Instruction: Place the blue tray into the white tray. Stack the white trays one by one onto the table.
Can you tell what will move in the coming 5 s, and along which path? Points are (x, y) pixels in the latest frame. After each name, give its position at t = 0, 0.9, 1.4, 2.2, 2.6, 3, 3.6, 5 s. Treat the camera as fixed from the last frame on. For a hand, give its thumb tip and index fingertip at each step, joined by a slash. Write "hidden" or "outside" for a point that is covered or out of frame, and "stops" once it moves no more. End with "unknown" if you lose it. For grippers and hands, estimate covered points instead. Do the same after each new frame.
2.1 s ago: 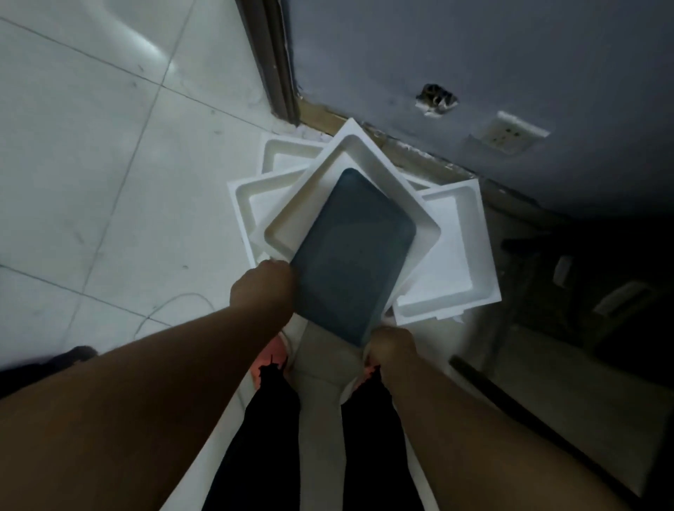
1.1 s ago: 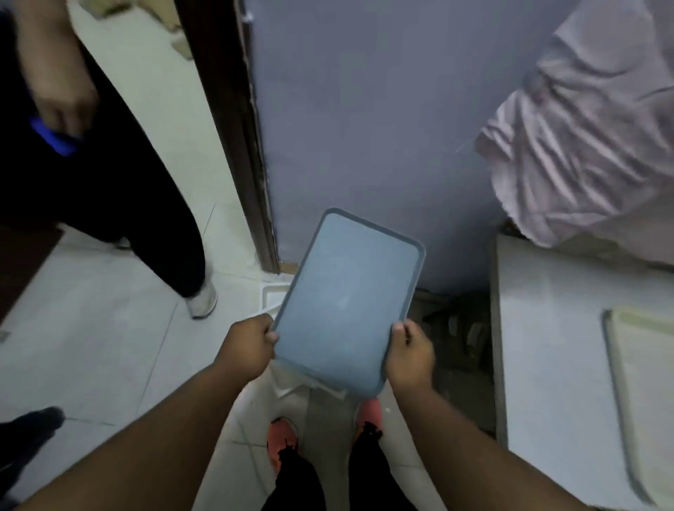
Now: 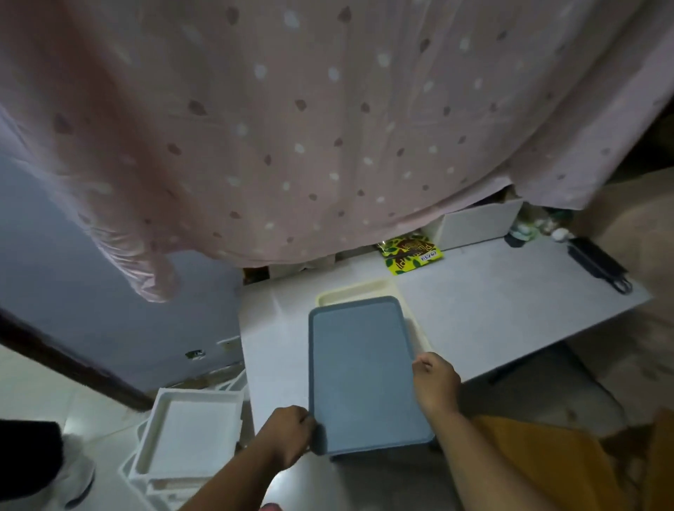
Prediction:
blue tray: (364, 374) (379, 342) (382, 342) (379, 348) (381, 341) (381, 332) stops
left hand: (308, 413)/(308, 437) (345, 379)/(346, 390) (325, 306)/(313, 304) (323, 299)/(314, 292) (331, 294)/(312, 290) (316, 293)/(316, 311) (173, 468)/(178, 482) (158, 473)/(160, 477)
right hand: (420, 364)/(411, 372) (423, 323)/(416, 322) (402, 289)/(403, 284) (387, 282)/(390, 276) (381, 280)/(381, 272) (358, 291)/(354, 293) (251, 403)/(233, 402) (188, 418)/(188, 418)

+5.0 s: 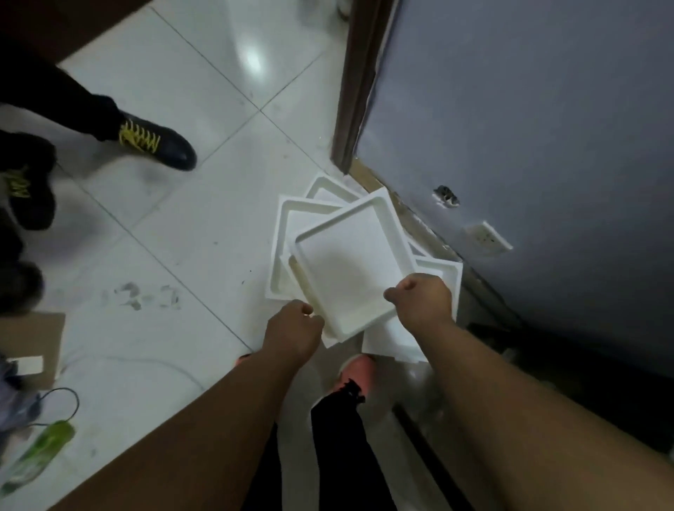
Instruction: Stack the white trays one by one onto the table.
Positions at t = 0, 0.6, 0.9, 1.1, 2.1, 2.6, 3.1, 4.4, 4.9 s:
deep white plastic tray: (353, 266) (347, 259) (351, 261) (347, 247) outside outside outside outside outside
left hand: (319, 317)/(312, 311) (312, 290)/(313, 296) (304, 282)/(303, 285) (287, 263)/(288, 267) unknown
right hand: (394, 299)/(398, 305) (406, 263)/(409, 263) (416, 264)/(416, 271) (428, 252)/(424, 260) unknown

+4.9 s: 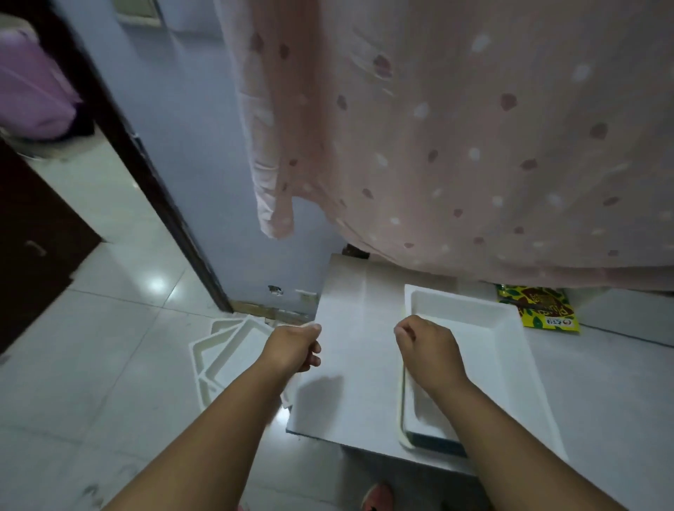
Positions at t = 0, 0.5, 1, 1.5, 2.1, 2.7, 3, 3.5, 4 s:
deep white plastic tray: (240, 358) (240, 358) (240, 358) (240, 358) (246, 357) (227, 333) (195, 310) (202, 325) (371, 449)
left hand: (316, 327)/(318, 347) (115, 387)/(123, 388) (134, 357)/(141, 362) (173, 348)/(177, 354) (207, 354)/(207, 353) (178, 338)/(181, 343) (143, 318)/(134, 320) (142, 319)/(140, 326) (265, 396)/(271, 409)
right hand: (405, 329)/(402, 339) (195, 365)/(201, 368) (203, 345)/(207, 350) (237, 348)/(235, 362) (270, 367)/(280, 366) (257, 343)/(257, 346) (232, 314)/(234, 317) (246, 336)/(234, 342) outside

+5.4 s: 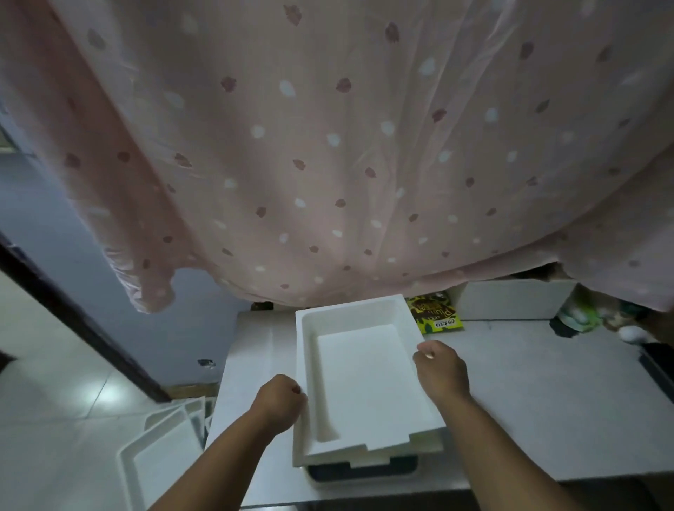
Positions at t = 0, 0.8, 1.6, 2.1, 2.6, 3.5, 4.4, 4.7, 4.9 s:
deep white plastic tray: (360, 377) (355, 388) (381, 373) stops
deep white plastic tray: (163, 461) (163, 461) (163, 461) (163, 461) (163, 461) (163, 461) (172, 461) (150, 453) (128, 447)
left hand: (296, 399)/(300, 411) (288, 398)/(290, 410) (261, 413)/(257, 433) outside outside (23, 488)/(26, 488) (127, 493)/(124, 500) (99, 486)/(92, 494) (62, 481)/(54, 490)
right hand: (422, 354)/(418, 346) (409, 373)/(414, 359) (329, 381)/(330, 368) (134, 467)/(131, 476) outside (101, 451)/(108, 448) (194, 440)/(196, 443) (174, 432)/(177, 435) (152, 418)/(156, 421)

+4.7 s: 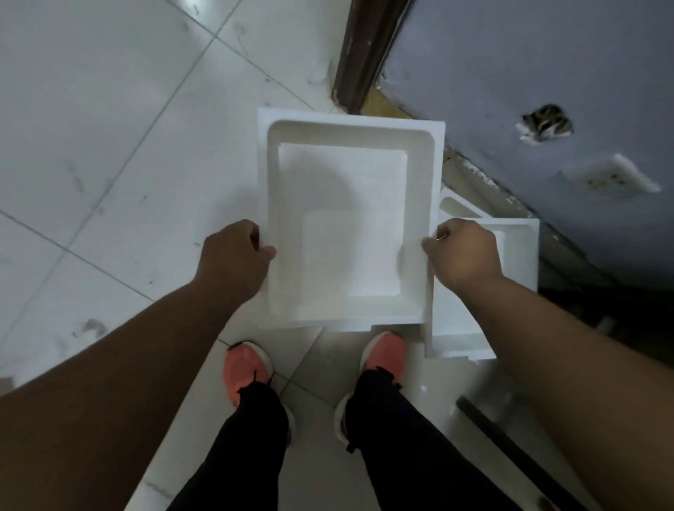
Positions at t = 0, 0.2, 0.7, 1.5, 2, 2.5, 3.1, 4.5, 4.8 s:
deep white plastic tray: (348, 221) (371, 231) hidden hidden hidden hidden outside outside outside
left hand: (273, 244)/(259, 251) (247, 254)/(223, 268) unknown
right hand: (429, 239)/(431, 247) (514, 241)/(509, 253) unknown

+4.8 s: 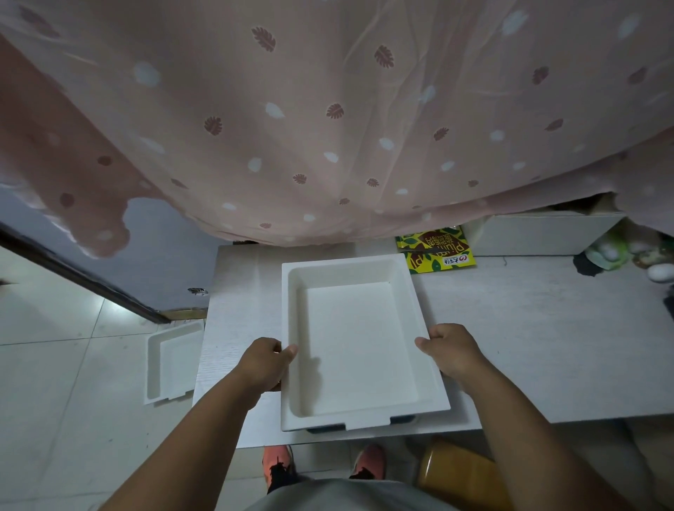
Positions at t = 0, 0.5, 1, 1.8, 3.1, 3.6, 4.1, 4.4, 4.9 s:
deep white plastic tray: (358, 342) (358, 334) (396, 309) stops
deep white plastic tray: hidden hidden hidden (65, 381) (245, 354) (224, 354) (75, 320) outside outside
left hand: (292, 345)/(282, 364) (293, 337)/(272, 332) (144, 369)/(132, 416) outside (213, 367)/(216, 374) (187, 360)/(186, 365) (18, 327)/outside outside outside
right hand: (419, 342)/(437, 348) (411, 313)/(424, 301) (261, 330)/(248, 325) (58, 393)/(55, 386) (262, 342)/(278, 336) (247, 339)/(257, 340) (120, 312)/(121, 316) (19, 301)/(19, 300) (72, 484)/(81, 491)

